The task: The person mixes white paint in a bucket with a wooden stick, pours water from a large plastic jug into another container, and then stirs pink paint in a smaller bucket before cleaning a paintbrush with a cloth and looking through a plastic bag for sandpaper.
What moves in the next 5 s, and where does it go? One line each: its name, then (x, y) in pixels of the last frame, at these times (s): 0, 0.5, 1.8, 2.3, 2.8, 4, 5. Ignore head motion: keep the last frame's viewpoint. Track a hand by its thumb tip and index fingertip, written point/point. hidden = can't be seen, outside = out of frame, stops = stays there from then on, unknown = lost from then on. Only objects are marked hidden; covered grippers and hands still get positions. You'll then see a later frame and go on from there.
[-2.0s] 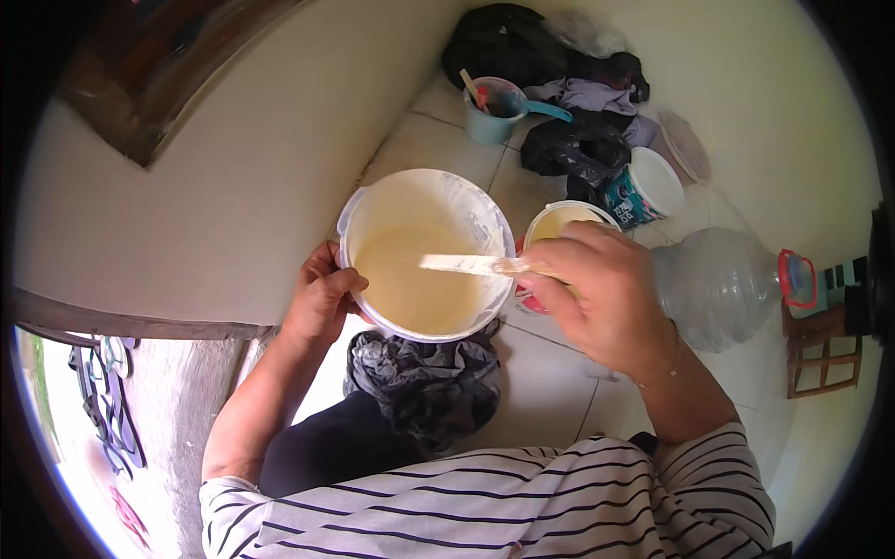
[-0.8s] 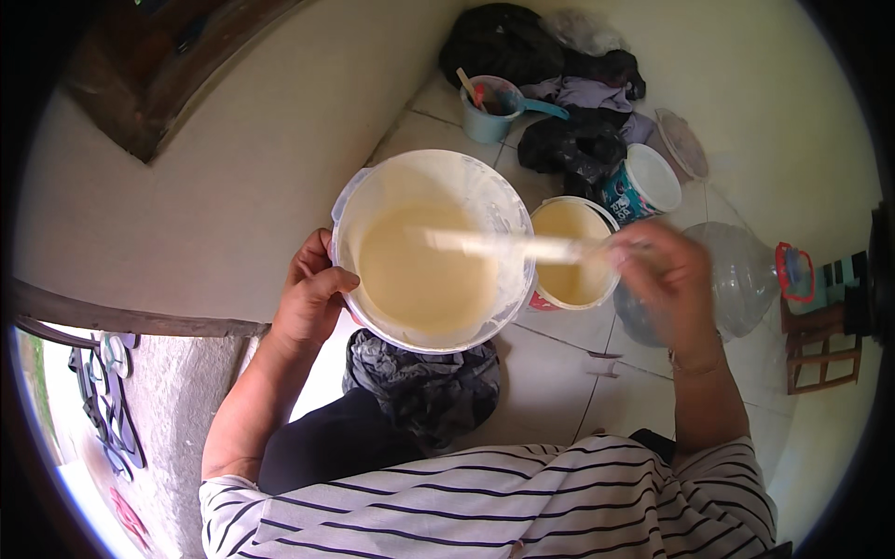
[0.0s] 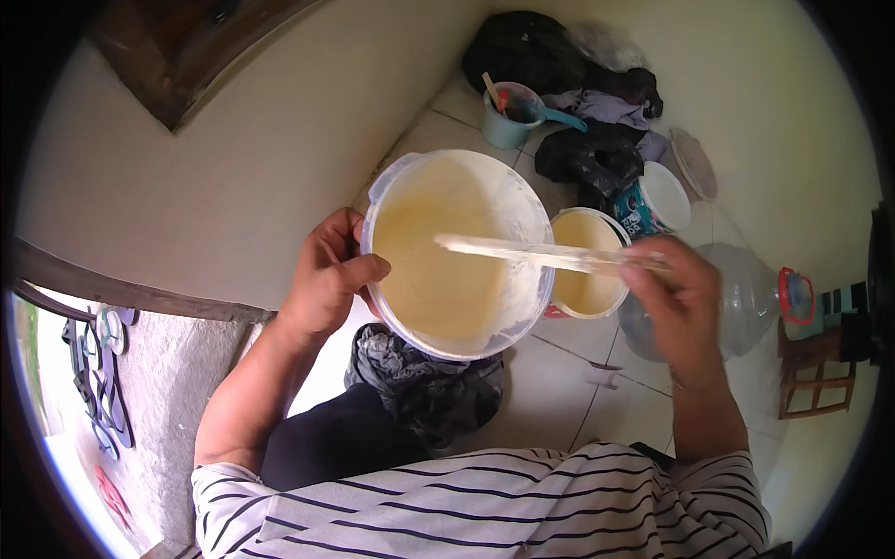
white plastic mixing bucket: (457, 254) (457, 233) (465, 259) (475, 264) (458, 248) (425, 224) (425, 224)
wooden stirring stick: (548, 256) (614, 204) (491, 295) (483, 279) (492, 231) (422, 275) (422, 275)
left hand: (380, 265)/(373, 242) (385, 247)/(376, 231) (408, 270)/(394, 251) (416, 272)/(399, 254) (392, 260)/(388, 243) (333, 251)/(315, 232) (776, 314)/(766, 277)
right hand: (629, 271)/(631, 255) (743, 282)/(756, 259) (510, 301)/(515, 288) (504, 289)/(510, 275) (508, 242)/(519, 239) (745, 347)/(753, 349) (695, 335)/(674, 347)

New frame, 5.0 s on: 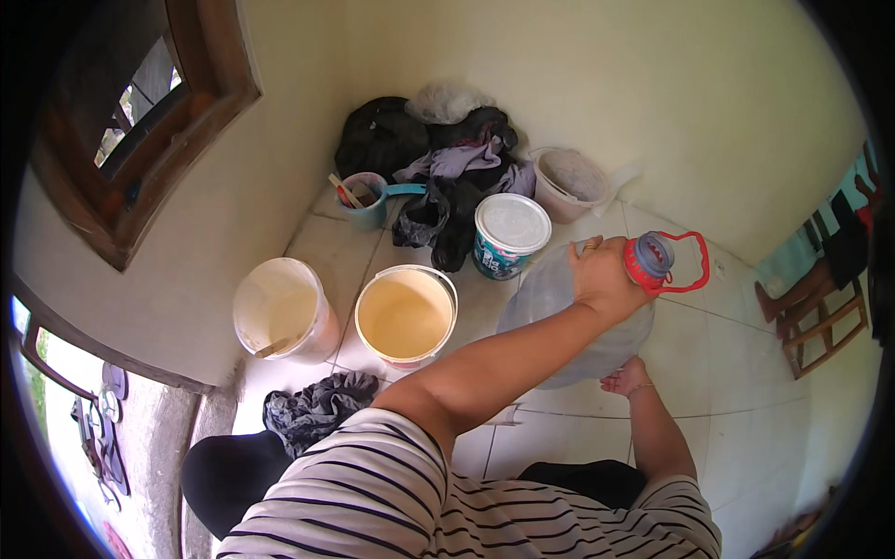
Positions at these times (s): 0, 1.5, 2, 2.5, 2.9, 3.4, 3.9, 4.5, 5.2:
large clear water jug with red handle: (585, 310) (537, 290) (478, 303) (461, 298) (452, 295) (452, 293) (455, 290) (454, 290) (474, 276)
left hand: (658, 291)/(629, 256) (347, 259)/(343, 223) (316, 287)/(318, 269) (302, 276)/(314, 272) (295, 273)/(310, 270) (307, 273)/(325, 272) (312, 273)/(331, 273) (317, 275)/(328, 270) (280, 236)/(276, 214)
right hand: (622, 345)/(608, 365) (700, 262)/(680, 266) (641, 225)/(629, 237) (618, 210)/(628, 220) (607, 198)/(627, 212) (592, 191)/(617, 224) (592, 191)/(615, 224) (598, 183)/(618, 224) (633, 236)/(618, 241)

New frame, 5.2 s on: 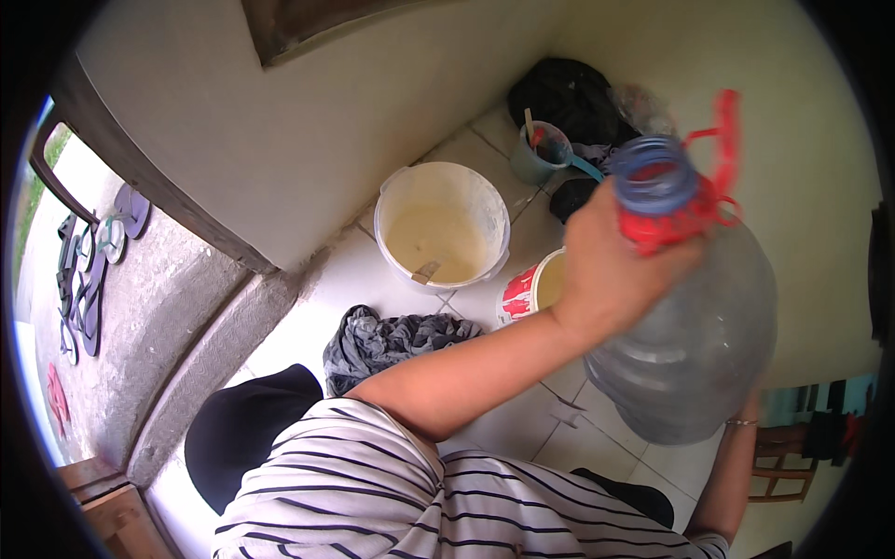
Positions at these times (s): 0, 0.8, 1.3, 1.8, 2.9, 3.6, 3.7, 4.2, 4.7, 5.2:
white plastic mixing bucket: (442, 226) (442, 226) (442, 226) (442, 226) (442, 226) (443, 227) (441, 227) (441, 224) (445, 234) (460, 241)
wooden stirring stick: (427, 271) (427, 271) (427, 271) (427, 271) (427, 271) (427, 271) (427, 271) (427, 271) (452, 230) (467, 283)
large clear water jug with red handle: (682, 314) (660, 415) (681, 382) (707, 323) (711, 307) stops
red and white paint bucket: (533, 291) (533, 291) (533, 291) (533, 291) (533, 291) (581, 251) (580, 248) (584, 241) stops
left hand: (700, 239)/(665, 189) (733, 420)/(731, 390) (738, 395)/(743, 367) (731, 328)/(741, 305) (357, 320)/(356, 308) (349, 205)/(369, 223) (350, 206)/(370, 224) (365, 181)/(380, 205) (393, 216)/(395, 223) (415, 232)/(414, 232)
right hand: (755, 340)/(735, 331) (661, 412)/(637, 405) (664, 405)/(641, 387) (703, 367)/(673, 365) (601, 341)/(560, 351) (609, 302)/(564, 293) (606, 300)/(562, 294) (473, 296)/(500, 257) (446, 234)/(456, 229) (471, 281)/(477, 275)

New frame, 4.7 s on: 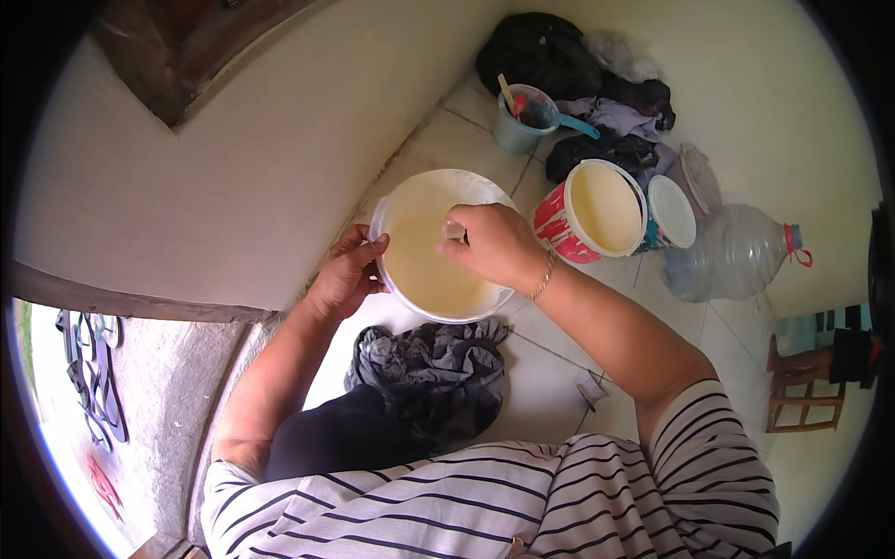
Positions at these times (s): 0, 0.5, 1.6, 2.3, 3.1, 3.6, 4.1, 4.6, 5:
white plastic mixing bucket: (443, 246) (463, 251) (482, 261) (491, 266) (491, 270) (466, 262) (434, 258) (433, 252) (467, 200)
wooden stirring stick: (450, 235) (478, 292) (495, 252) (517, 303) (512, 293) (488, 304) (468, 280) (472, 243) (481, 227)
left hand: (382, 232)/(385, 237) (410, 247)/(408, 246) (429, 261)/(423, 258) (444, 263)/(435, 260) (436, 265)/(431, 262) (397, 263)/(396, 260) (374, 279)/(371, 253) (381, 290)/(384, 254) (391, 260)/(397, 211)
right hand: (444, 242)/(454, 233) (482, 289)/(487, 280) (504, 264)/(511, 256) (531, 310)/(533, 300) (527, 299)/(533, 294) (497, 309)/(508, 305) (480, 275)/(489, 269) (492, 240)/(496, 242) (513, 256)/(513, 240)

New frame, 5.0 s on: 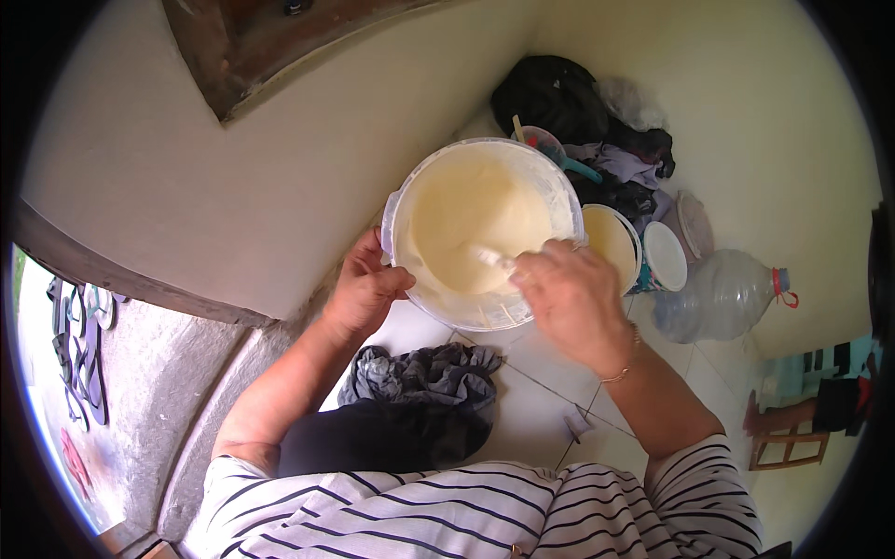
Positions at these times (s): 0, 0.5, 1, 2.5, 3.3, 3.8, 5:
white plastic mixing bucket: (482, 233) (478, 238) (474, 244) (485, 267) (459, 282) (439, 288) (439, 285)
wooden stirring stick: (494, 259) (495, 277) (506, 287) (552, 309) (661, 262) (603, 285) (603, 285)
light blue water dipper: (540, 147) (540, 147) (540, 147) (540, 147) (540, 147) (544, 154) (474, 193)
pink paintbrush: (533, 147) (533, 147) (533, 147) (533, 147) (533, 147) (533, 147) (500, 183)
left hand: (404, 282)/(413, 236) (412, 283)/(407, 247) (430, 284)/(419, 249) (432, 295)/(431, 269) (395, 306)/(401, 274) (372, 307)/(378, 294) (371, 304)/(377, 300)
right hand: (520, 288)/(522, 273) (525, 294)/(524, 278) (528, 289)/(529, 288) (580, 349)/(588, 336) (699, 267)/(696, 270) (573, 161)/(587, 142) (496, 185)/(502, 184)

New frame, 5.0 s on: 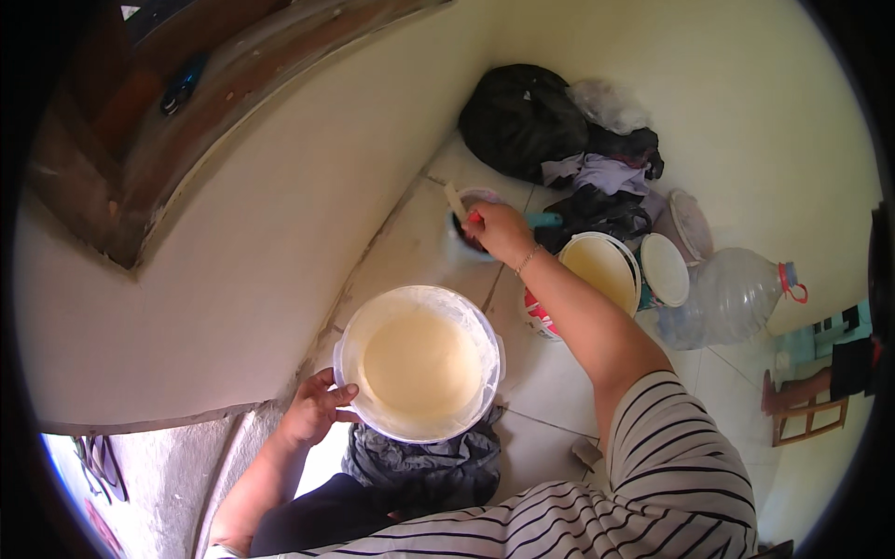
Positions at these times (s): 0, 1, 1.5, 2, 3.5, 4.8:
pink paintbrush: (475, 222) (535, 253) (628, 265) (780, 290) (651, 370) (603, 314)
left hand: (354, 385)/(361, 375) (355, 382)/(349, 377) (337, 374)/(316, 355) (322, 381)/(301, 361) (621, 406)/(626, 404) (569, 372)/(577, 360)
right hand: (471, 225)/(479, 223) (608, 195)/(594, 209) (704, 240)/(690, 245) (816, 329)/(808, 315) (607, 476)/(656, 444) unknown

